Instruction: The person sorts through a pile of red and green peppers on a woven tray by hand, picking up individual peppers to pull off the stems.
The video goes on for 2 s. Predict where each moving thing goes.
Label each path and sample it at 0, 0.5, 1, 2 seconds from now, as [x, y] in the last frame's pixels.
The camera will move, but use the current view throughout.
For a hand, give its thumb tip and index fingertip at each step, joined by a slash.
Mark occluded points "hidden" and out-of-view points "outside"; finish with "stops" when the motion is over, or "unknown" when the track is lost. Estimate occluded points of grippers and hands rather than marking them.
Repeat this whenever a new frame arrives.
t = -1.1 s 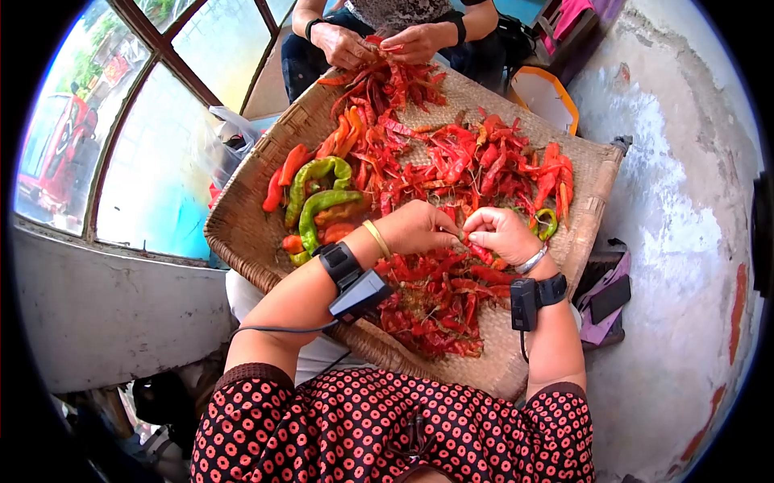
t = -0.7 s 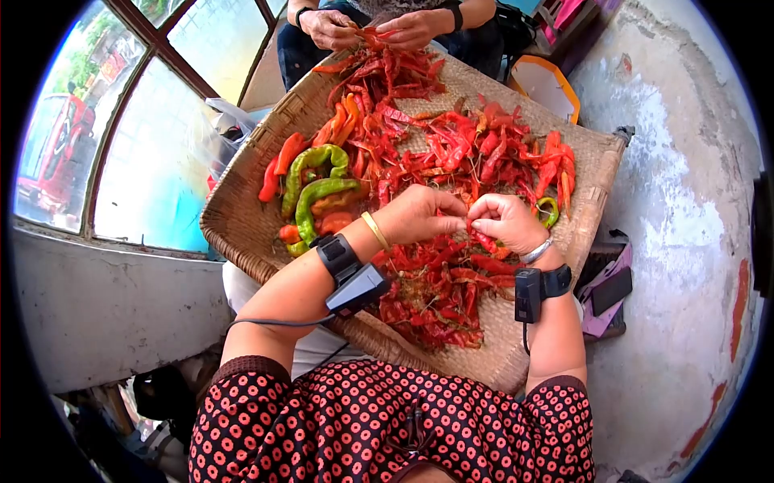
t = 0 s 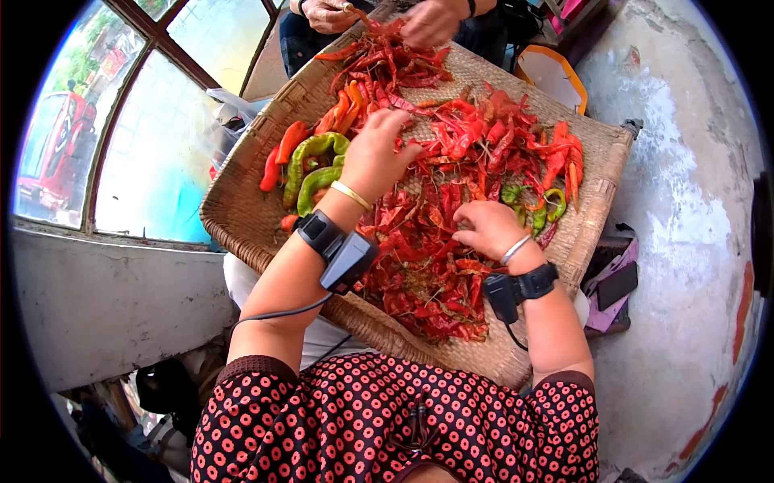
slender orange-red chili pepper: hidden [468, 210] [412, 92] hidden
left hand: [416, 141]/[408, 112] [452, 217]/[458, 205] [410, 112]/[433, 109] [457, 187]/[450, 166]
right hand: [460, 230]/[462, 218] [483, 201]/[483, 206] [480, 203]/[484, 199] [463, 208]/[469, 218]

